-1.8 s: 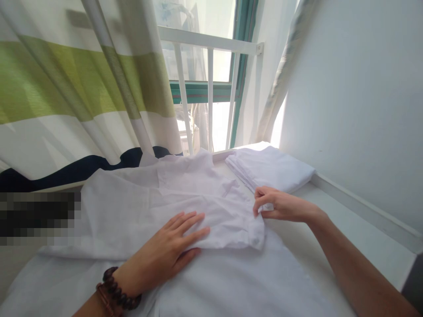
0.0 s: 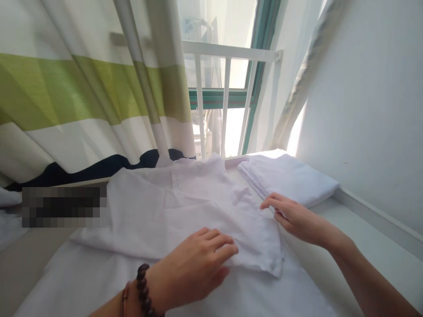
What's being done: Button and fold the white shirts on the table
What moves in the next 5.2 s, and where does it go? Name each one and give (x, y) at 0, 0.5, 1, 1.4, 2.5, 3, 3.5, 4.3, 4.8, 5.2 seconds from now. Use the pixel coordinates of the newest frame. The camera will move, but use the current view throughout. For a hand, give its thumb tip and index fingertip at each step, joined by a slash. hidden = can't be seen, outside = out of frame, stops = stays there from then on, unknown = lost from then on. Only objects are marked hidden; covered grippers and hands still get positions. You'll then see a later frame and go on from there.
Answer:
white collared shirt: (184, 245) (178, 247) (166, 249) (167, 250) (146, 250) (157, 248) (167, 249) (176, 236) (175, 239) (174, 239)
left hand: (228, 270)/(240, 255) (178, 252)/(191, 229) (70, 245)/(87, 225) unknown
right hand: (273, 213)/(259, 212) (245, 229)/(240, 212) (155, 203)/(156, 195) (112, 176)/(123, 175) (145, 231)/(152, 207) (205, 237)/(203, 213) (244, 221)/(236, 219) (265, 222)/(261, 222) (264, 234)/(263, 225) (264, 226)/(267, 228)

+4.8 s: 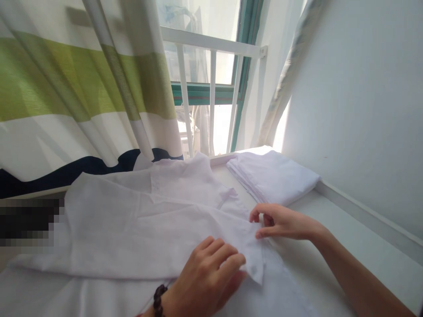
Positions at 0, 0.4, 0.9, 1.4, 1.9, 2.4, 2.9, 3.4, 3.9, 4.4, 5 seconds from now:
white collared shirt: (160, 251) (158, 252) (157, 253) (155, 254) (153, 256) (156, 263) (152, 259) (150, 261) (146, 262) (138, 267) (141, 273)
left hand: (245, 272)/(246, 268) (241, 271)/(249, 273) (254, 293)/(246, 278) (250, 292)/(249, 282) (147, 236)/(154, 210) (139, 219)/(141, 202) (92, 241)/(101, 222) (18, 296)/(41, 270) outside/(15, 296) outside/(16, 295) outside/(24, 292)
right hand: (256, 234)/(254, 225) (255, 226)/(258, 228) (256, 222)/(258, 224) (243, 225)/(253, 226) (218, 269)/(206, 233) (190, 234)/(192, 212) (174, 240)/(172, 213) (88, 206)/(101, 199) (92, 186)/(102, 183) (71, 195)/(93, 185) (127, 226)/(136, 208)

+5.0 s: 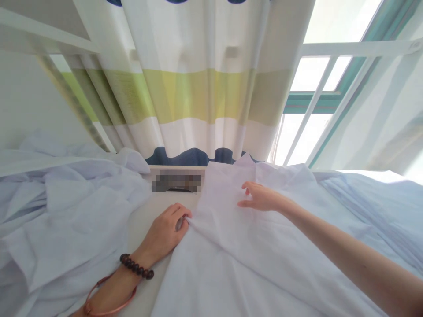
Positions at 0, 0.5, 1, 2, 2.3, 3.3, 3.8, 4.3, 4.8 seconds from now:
white collared shirt: (259, 247) (261, 251) (259, 252) (258, 253) (263, 255) (261, 253) (256, 246) (255, 243) (263, 242)
left hand: (184, 219)/(191, 220) (185, 220)/(190, 219) (189, 218)/(192, 212) (188, 219)/(193, 217) (190, 220)/(196, 217) (186, 222)/(192, 218) (184, 224)/(188, 227) (183, 219)/(188, 223) (221, 186)/(222, 180)
right hand: (239, 203)/(241, 191) (257, 202)/(256, 194) (329, 236)/(322, 230) unknown

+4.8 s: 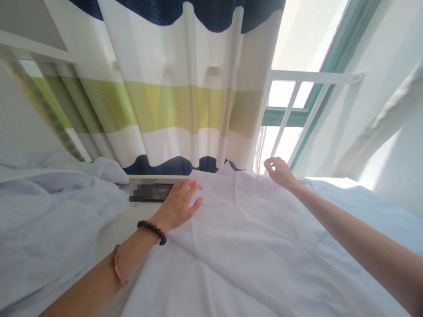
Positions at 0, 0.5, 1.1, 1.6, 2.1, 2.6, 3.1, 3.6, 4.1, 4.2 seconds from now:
white collared shirt: (238, 251) (237, 242) (235, 239) (241, 235) stops
left hand: (201, 197)/(202, 190) (225, 181)/(230, 173) (227, 173)/(226, 170) (229, 158)/(228, 156) (229, 155)/(225, 153) (230, 165)/(225, 162) (231, 167)/(227, 162) (228, 159)/(228, 158) stops
right hand: (266, 164)/(262, 165) (251, 178)/(246, 179) (245, 172)/(245, 171) (253, 164)/(253, 163) (256, 156)/(256, 160) (257, 169)/(253, 168) (251, 169)/(249, 165) (251, 161)/(250, 165) (251, 167)/(249, 164) (251, 165)/(250, 165)

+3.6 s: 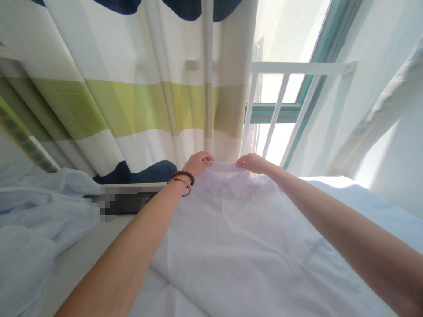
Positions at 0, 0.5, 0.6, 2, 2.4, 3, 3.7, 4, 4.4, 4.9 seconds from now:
white collared shirt: (226, 248) (226, 248) (226, 248) (225, 246) (225, 246) (227, 253) (231, 315) outside outside outside
right hand: (238, 165)/(236, 169) (237, 172)/(235, 168) (237, 170)/(237, 169) (240, 165)/(237, 165) (240, 166)/(240, 169) (252, 170)/(251, 173) (301, 291)/(275, 284) (296, 286)/(292, 296) outside/(278, 291) (283, 252)/(294, 267)

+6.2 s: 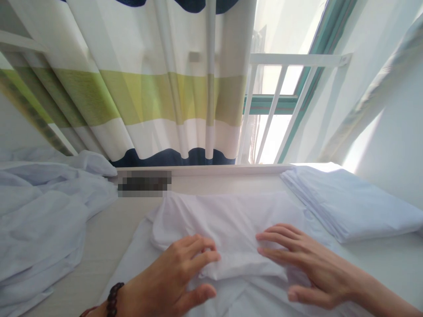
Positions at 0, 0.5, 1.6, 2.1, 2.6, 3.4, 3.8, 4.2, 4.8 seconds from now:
white collared shirt: (228, 255) (228, 254) (226, 250) (226, 250) (230, 241) (229, 231) (228, 230) (229, 232) (228, 227)
left hand: (217, 289)/(222, 263) (211, 254)/(205, 264) (238, 314)/(261, 278) (198, 216)/(197, 199) (196, 203)/(193, 188) (198, 189)/(196, 179) (199, 189)/(197, 178) (198, 190)/(196, 179) (192, 198)/(193, 192)
right hand: (288, 295)/(260, 256) (267, 256)/(276, 258) (272, 250)/(276, 246) (254, 212)/(251, 196) (254, 197)/(253, 185) (251, 185)/(250, 176) (252, 183)/(251, 175) (253, 184)/(251, 176) (249, 188)/(246, 180)

